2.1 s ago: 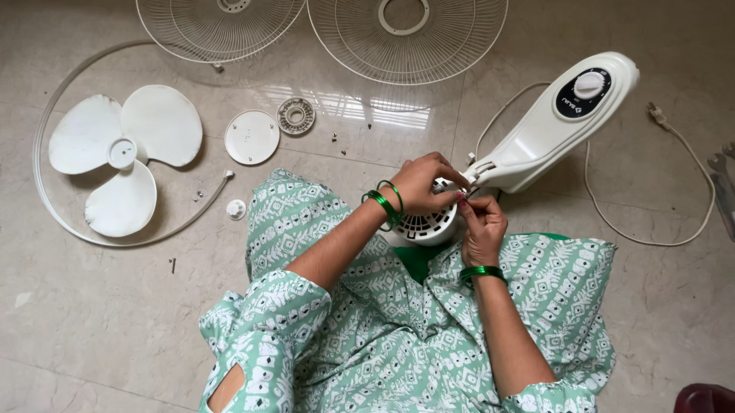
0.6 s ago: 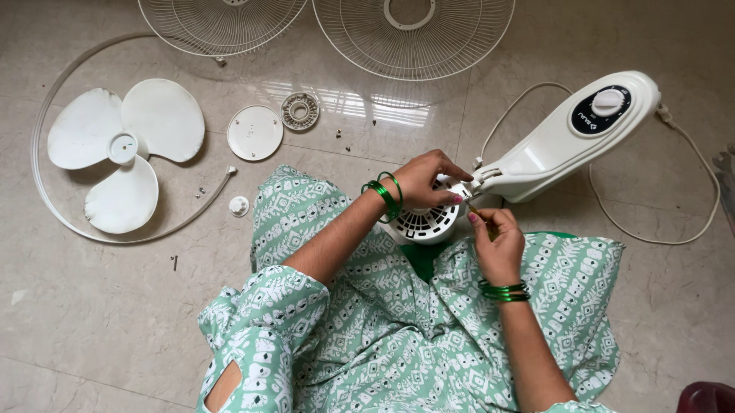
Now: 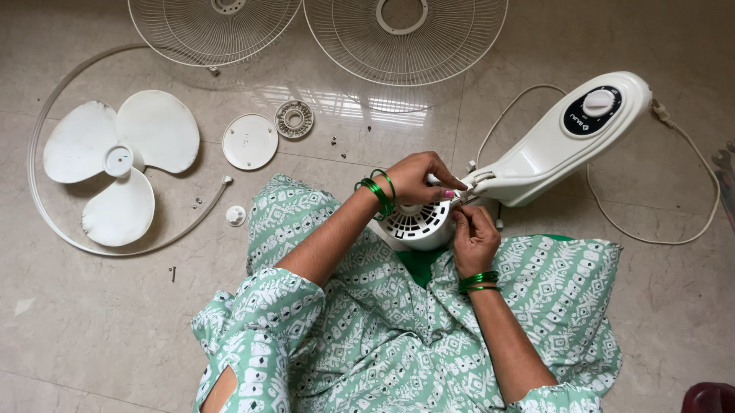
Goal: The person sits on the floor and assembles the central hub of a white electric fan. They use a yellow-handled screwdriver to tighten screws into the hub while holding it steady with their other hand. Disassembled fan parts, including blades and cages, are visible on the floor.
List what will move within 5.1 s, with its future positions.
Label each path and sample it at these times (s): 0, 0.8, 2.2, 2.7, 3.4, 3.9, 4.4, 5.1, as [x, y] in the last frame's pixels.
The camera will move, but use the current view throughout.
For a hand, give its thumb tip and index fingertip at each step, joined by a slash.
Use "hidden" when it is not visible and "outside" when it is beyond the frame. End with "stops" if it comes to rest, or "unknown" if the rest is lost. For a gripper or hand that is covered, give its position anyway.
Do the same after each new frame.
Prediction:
white fan body with motor housing and control base: [528, 164] [529, 165] [523, 153] [540, 182] [525, 195] [565, 188] [570, 190] [543, 188]
yellow-handled screwdriver: hidden hidden [481, 226] [528, 210] [504, 161] [466, 179] [470, 190] [524, 223]
left hand: [452, 197]/[465, 188] [450, 201]/[455, 188] [450, 248]/[429, 175] [426, 245]/[449, 182] [450, 267]/[447, 198] [446, 271]/[451, 214] [447, 273]/[450, 217] [440, 256]/[448, 183]
right hand: [457, 212]/[456, 211] [455, 211]/[458, 218] [483, 233]/[483, 223] [522, 219]/[521, 192] [510, 143]/[508, 141] [463, 162]/[457, 157] [469, 172]/[461, 172] [524, 237]/[531, 224]

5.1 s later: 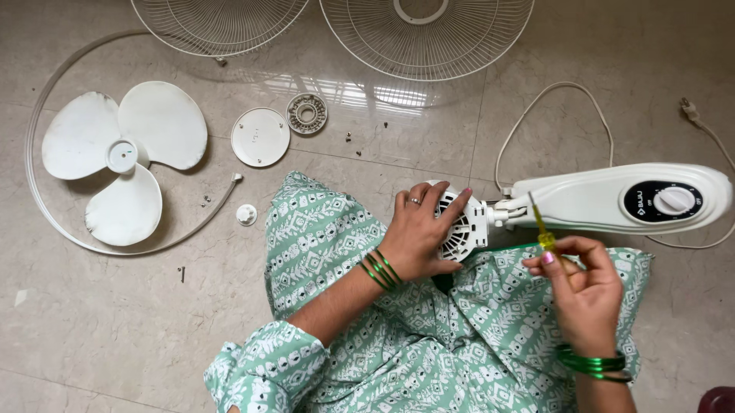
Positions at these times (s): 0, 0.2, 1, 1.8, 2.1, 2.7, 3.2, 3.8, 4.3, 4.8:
white fan body with motor housing and control base: [568, 202] [569, 210] [562, 210] [559, 209] [557, 202] [555, 205] [558, 206] [569, 179] [581, 181] [583, 175]
yellow-handled screwdriver: [546, 237] [508, 260] [487, 250] [479, 250] [476, 235] [471, 234] [509, 258] [520, 198] [483, 181] [471, 190]
left hand: [455, 268]/[465, 192] [462, 230]/[466, 193] [453, 225]/[468, 200] [465, 227]/[472, 204] [465, 226]/[486, 198] [462, 227]/[485, 197] [461, 223]/[456, 197] [471, 216]/[467, 192] [457, 215]/[457, 191] [459, 212]/[464, 187]
right hand: [545, 252]/[554, 239] [506, 276]/[509, 242] [484, 263]/[485, 233] [475, 265]/[478, 235] [473, 265]/[476, 235] [473, 268]/[472, 237] [503, 271]/[512, 242] [536, 205]/[523, 194] [489, 179]/[488, 176] [476, 188]/[476, 188]

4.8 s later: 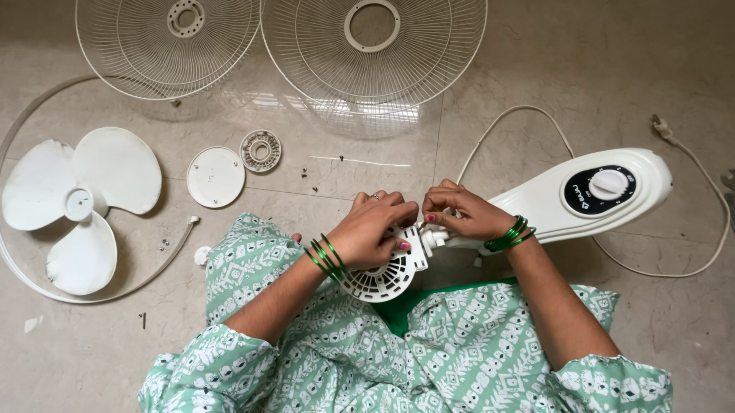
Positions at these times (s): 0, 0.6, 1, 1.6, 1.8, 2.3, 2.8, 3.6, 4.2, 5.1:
white fan body with motor housing and control base: [524, 209] [521, 226] [511, 202] [512, 206] [523, 192] [502, 191] [489, 206] [482, 209] [487, 208] [487, 200]
yellow-handled screwdriver: [425, 224] [441, 218] [452, 214] [459, 208] [467, 207] [459, 213] [469, 260] [427, 283] [434, 298] [421, 270]
left hand: [407, 250]/[411, 224] [405, 251]/[412, 228] [406, 245]/[408, 224] [406, 253]/[410, 226] [409, 246]/[408, 221] [409, 234]/[407, 214] [400, 220]/[404, 214] [405, 256]/[419, 237] [413, 249]/[419, 234] [417, 239]/[424, 230]
right hand: [428, 222]/[431, 221] [427, 229]/[435, 227] [424, 225]/[436, 224] [421, 228]/[435, 219] [423, 225]/[443, 214] [437, 230]/[444, 229] [459, 271]/[466, 268] [426, 291]/[418, 262] [427, 290]/[420, 261] [419, 279]/[419, 253]

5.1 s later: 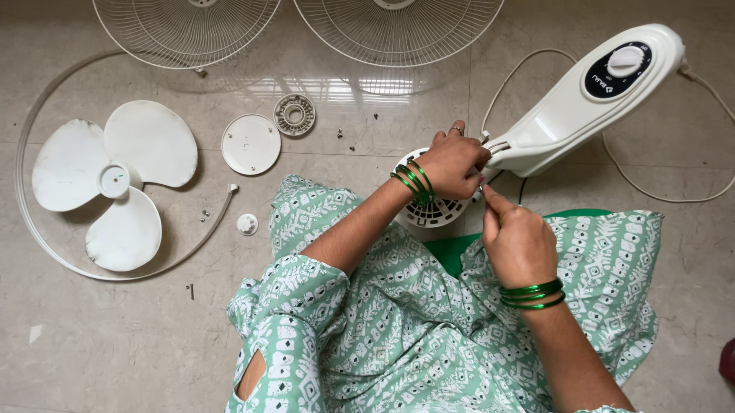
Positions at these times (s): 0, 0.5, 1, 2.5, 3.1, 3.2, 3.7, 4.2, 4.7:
white fan body with motor housing and control base: [542, 132] [544, 130] [545, 130] [543, 143] [545, 144] [546, 146] [556, 173] [560, 180] [566, 185]
yellow-handled screwdriver: [488, 201] [500, 197] [473, 190] hidden [480, 195] [481, 196] [484, 209] [528, 225] [541, 238]
left hand: [472, 179]/[476, 172] [464, 170]/[473, 163] [465, 170]/[473, 159] [460, 175]/[467, 166] [465, 180]/[468, 170] [466, 184]/[468, 174] [466, 197]/[473, 194] [477, 218]/[479, 206] [484, 236]/[490, 224]
right hand: [487, 209]/[483, 186] [500, 204]/[492, 205] [475, 195]/[467, 192] [470, 185]/[468, 182] [480, 196]/[477, 196] [480, 198]/[480, 198] [482, 207]/[489, 215] [485, 219]/[489, 216] [492, 239]/[495, 234]

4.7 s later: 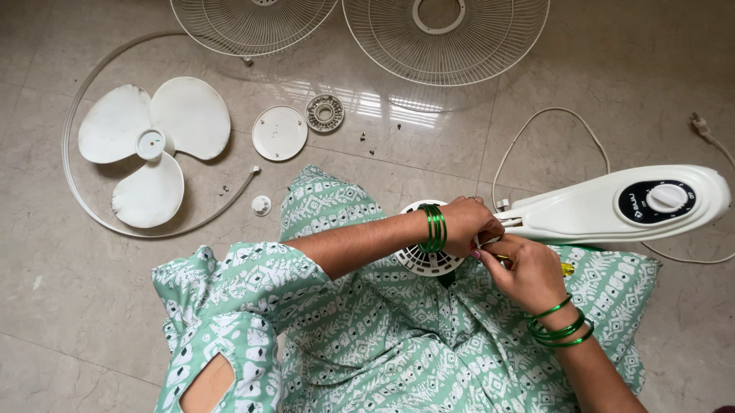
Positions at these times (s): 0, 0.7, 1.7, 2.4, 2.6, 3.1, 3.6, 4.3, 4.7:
yellow-handled screwdriver: [526, 263] [485, 253] hidden hidden hidden hidden hidden hidden hidden
left hand: [473, 252]/[481, 242] [459, 246]/[474, 244] [456, 251]/[469, 245] [454, 261]/[475, 254] [455, 260]/[475, 251] [456, 236]/[460, 218] [459, 250]/[468, 234] [455, 251]/[473, 228] [425, 244]/[438, 214]
right hand: [478, 255]/[483, 251] [488, 261]/[485, 247] [472, 259]/[466, 261] [463, 261]/[468, 264] [464, 261]/[467, 263] [472, 263]/[476, 266] [476, 249]/[478, 234] [483, 258]/[487, 244] [490, 250]/[495, 228]

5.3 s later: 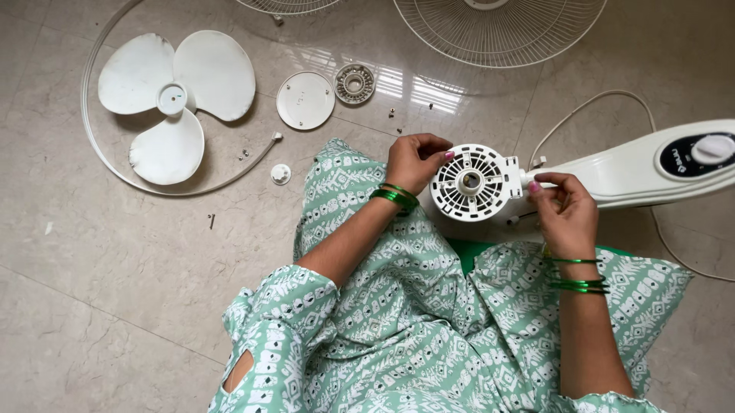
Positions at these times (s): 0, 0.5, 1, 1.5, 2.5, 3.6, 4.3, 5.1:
white fan body with motor housing and control base: [597, 178] [592, 169] [604, 130] [614, 120] [609, 107] [613, 107] [645, 90] [662, 72]
left hand: [449, 154]/[448, 147] [464, 150]/[469, 137] [470, 135]/[467, 122] [474, 140]/[479, 119] [461, 132]/[466, 117] [480, 145]/[479, 132] [497, 140]/[516, 114] [517, 110]/[544, 66]
right hand: [531, 188]/[538, 179] [509, 190]/[546, 164] [541, 149]/[552, 121] [528, 157]/[553, 133] [514, 169]/[555, 147] [515, 189]/[556, 174] [569, 170]/[601, 153] [598, 123]/[628, 111]

